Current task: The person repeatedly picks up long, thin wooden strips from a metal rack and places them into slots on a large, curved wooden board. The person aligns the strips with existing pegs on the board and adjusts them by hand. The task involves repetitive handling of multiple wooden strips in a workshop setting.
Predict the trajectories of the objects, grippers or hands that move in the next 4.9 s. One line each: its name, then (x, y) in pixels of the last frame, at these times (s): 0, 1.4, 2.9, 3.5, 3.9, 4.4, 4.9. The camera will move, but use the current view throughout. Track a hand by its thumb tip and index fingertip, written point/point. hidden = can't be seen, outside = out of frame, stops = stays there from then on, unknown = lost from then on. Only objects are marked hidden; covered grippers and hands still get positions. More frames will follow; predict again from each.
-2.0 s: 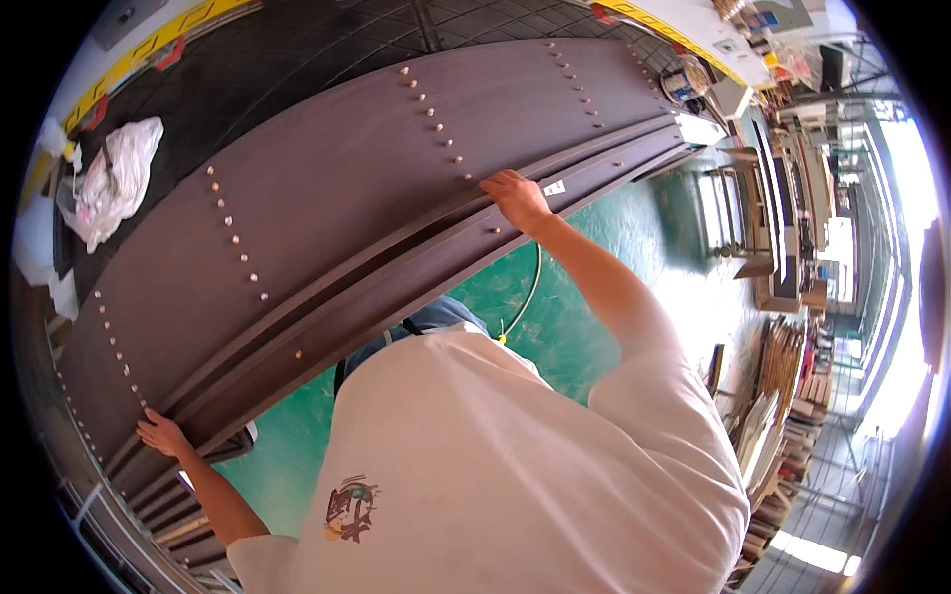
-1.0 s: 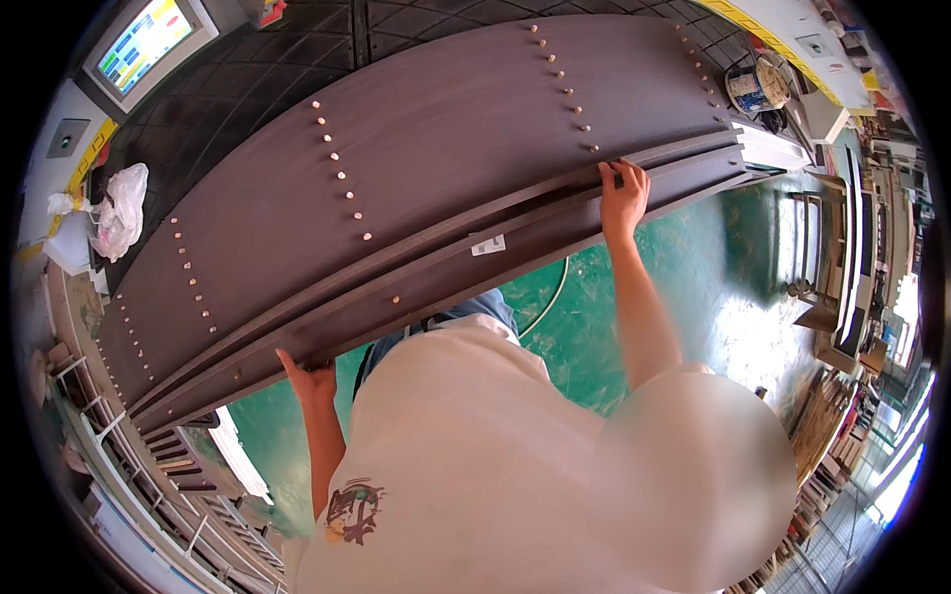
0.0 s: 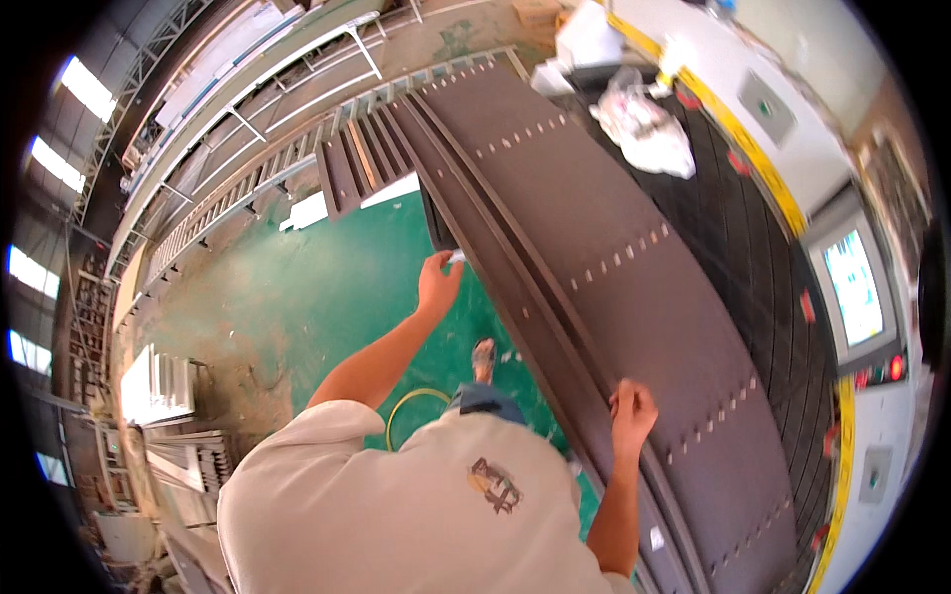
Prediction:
left hand: (460, 264)/(450, 254) (466, 159)/(472, 141) (581, 449)/(634, 437) (625, 520)/(663, 520) (651, 576)/(690, 570) (644, 577)/(689, 566) (642, 572)/(690, 564)
right hand: (628, 384)/(620, 391) (576, 208)/(580, 232) (685, 431)/(680, 456) (713, 544)/(700, 557) (728, 556)/(717, 570) (722, 582)/(711, 591) outside

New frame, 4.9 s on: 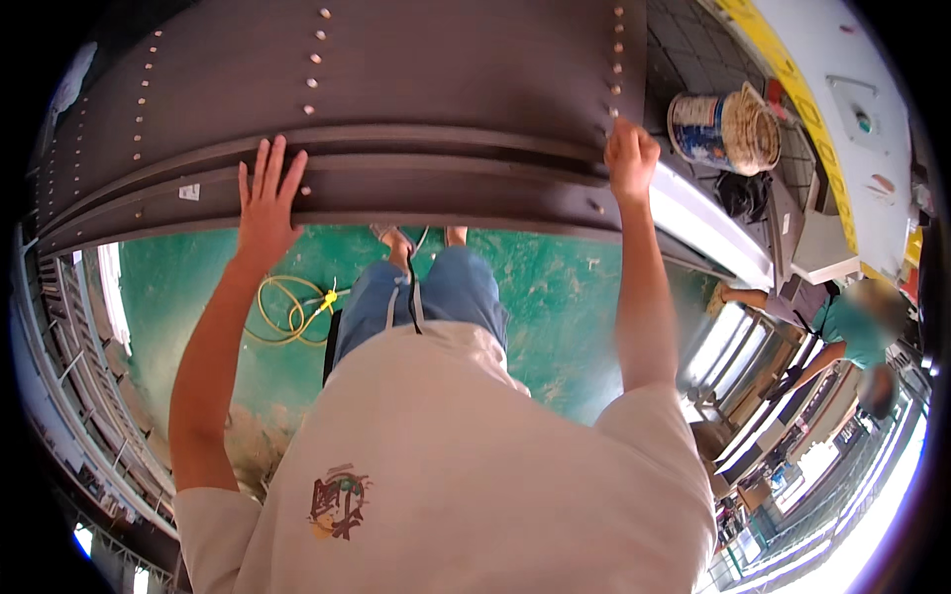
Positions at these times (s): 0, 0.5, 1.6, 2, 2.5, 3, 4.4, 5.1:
left hand: (296, 219)/(304, 150) (292, 217)/(304, 149) (211, 203)/(237, 200) (174, 222)/(211, 208) (152, 226)/(180, 222) (94, 241)/(111, 234) (66, 321)/(77, 316) (65, 319)/(75, 317)
right hand: (633, 120)/(631, 150) (645, 116)/(647, 151) (281, 94)/(310, 114) (106, 158)/(128, 160) (121, 152)/(133, 154) (47, 211)/(56, 208) unknown

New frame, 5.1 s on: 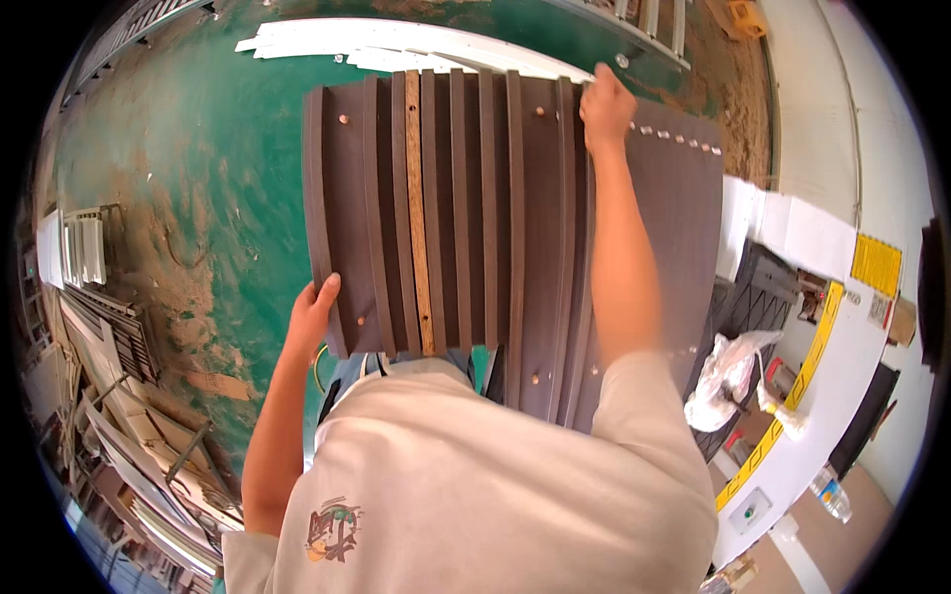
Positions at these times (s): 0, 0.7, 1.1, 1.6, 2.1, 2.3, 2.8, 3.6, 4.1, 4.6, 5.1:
left hand: (334, 273)/(337, 278) (330, 272)/(343, 259) (343, 272)/(365, 271) (306, 383)/(301, 374) (229, 292)/(235, 296) (202, 240)/(210, 246) (139, 190)/(143, 198) (115, 78)/(116, 82) outside/(174, 2) outside unknown
right hand: (623, 63)/(617, 97) (543, 386)/(527, 407) (476, 484)/(464, 492) (409, 433)/(413, 450) (224, 263)/(232, 256) (314, 209)/(316, 214) (256, 87)/(262, 83) outside outside outside unknown

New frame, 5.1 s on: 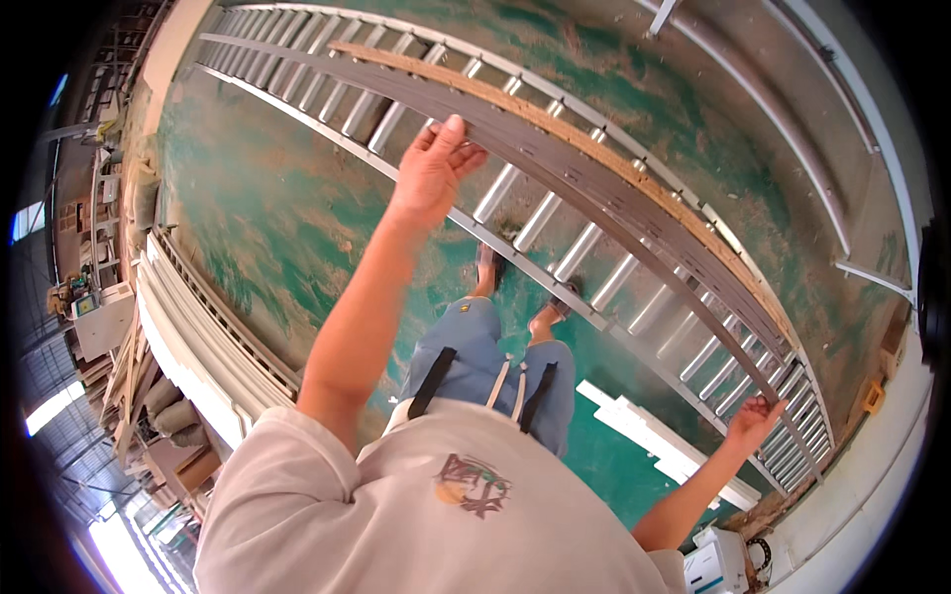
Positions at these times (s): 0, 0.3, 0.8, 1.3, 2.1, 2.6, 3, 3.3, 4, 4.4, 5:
long thin dark brown wooden strip: (602, 218) (643, 328) outside outside outside outside outside outside outside outside outside
left hand: (452, 125)/(459, 131) (438, 127)/(461, 146) (494, 351)/(507, 333) (583, 555)/(601, 519) outside outside outside outside outside outside outside
right hand: (783, 400)/(775, 394) (781, 511)/(775, 505) outside outside outside outside outside outside outside outside outside

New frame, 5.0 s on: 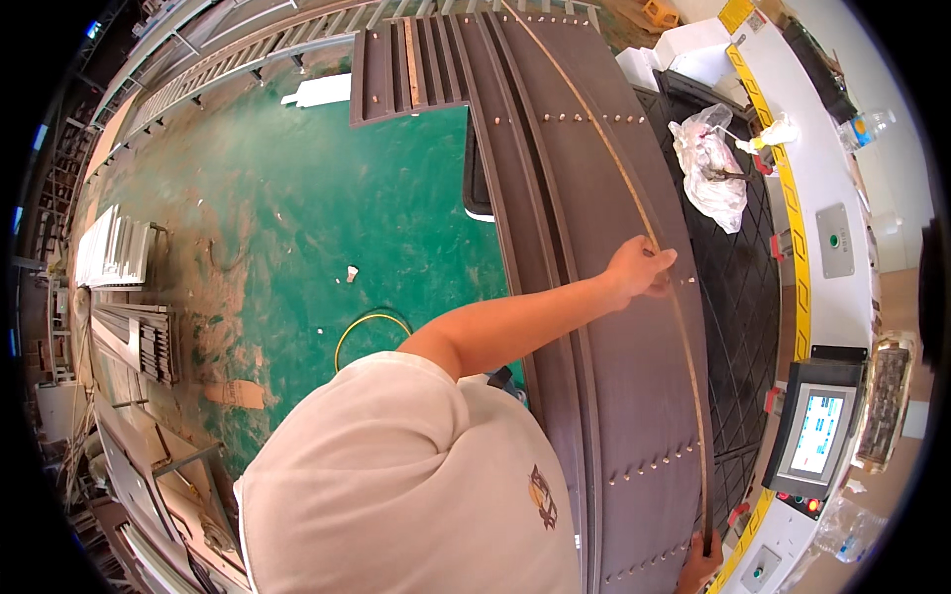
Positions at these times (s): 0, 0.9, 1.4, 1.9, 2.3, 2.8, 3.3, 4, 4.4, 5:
long thin dark brown wooden strip: (688, 353) (682, 342) (671, 355) (664, 355) (636, 369) (601, 330) (592, 306) (582, 322) (579, 320) (583, 385)
left hand: (672, 253)/(661, 260) (653, 250)/(644, 263) (646, 256)/(641, 264) (641, 259)/(642, 267) (618, 263)/(616, 274) (548, 112)/(544, 96) (542, 109)/(540, 94) (552, 117)/(541, 92) (555, 120)/(543, 96) (538, 108)/(530, 86)
right hand: (697, 536)/(714, 529) (689, 535)/(708, 525) (679, 543)/(695, 533) (669, 546)/(688, 535) (641, 547)/(659, 537) (619, 528)/(633, 521) (618, 519)/(630, 514) (614, 514)/(624, 509) (606, 514)/(614, 511) (599, 505)/(600, 502)

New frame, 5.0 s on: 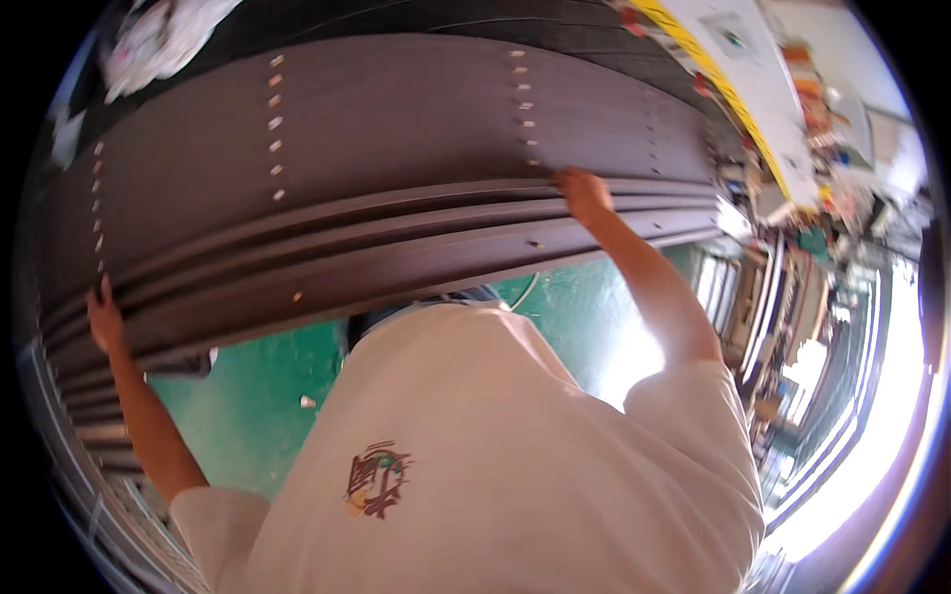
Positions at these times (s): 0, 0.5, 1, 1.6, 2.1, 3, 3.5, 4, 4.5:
long thin dark brown wooden strip: (409, 192) (460, 187) (368, 161) stops
left hand: (110, 275)/(94, 282) (114, 270)/(98, 280) (108, 339)/(106, 339) (73, 286)/(60, 283) (69, 296)/(57, 288) (194, 278)/(177, 246) (249, 260)/(235, 224) (470, 217)/(467, 175) (516, 217)/(518, 182)
right hand: (564, 190)/(560, 187) (575, 189)/(571, 178) (391, 160)/(386, 151) unknown

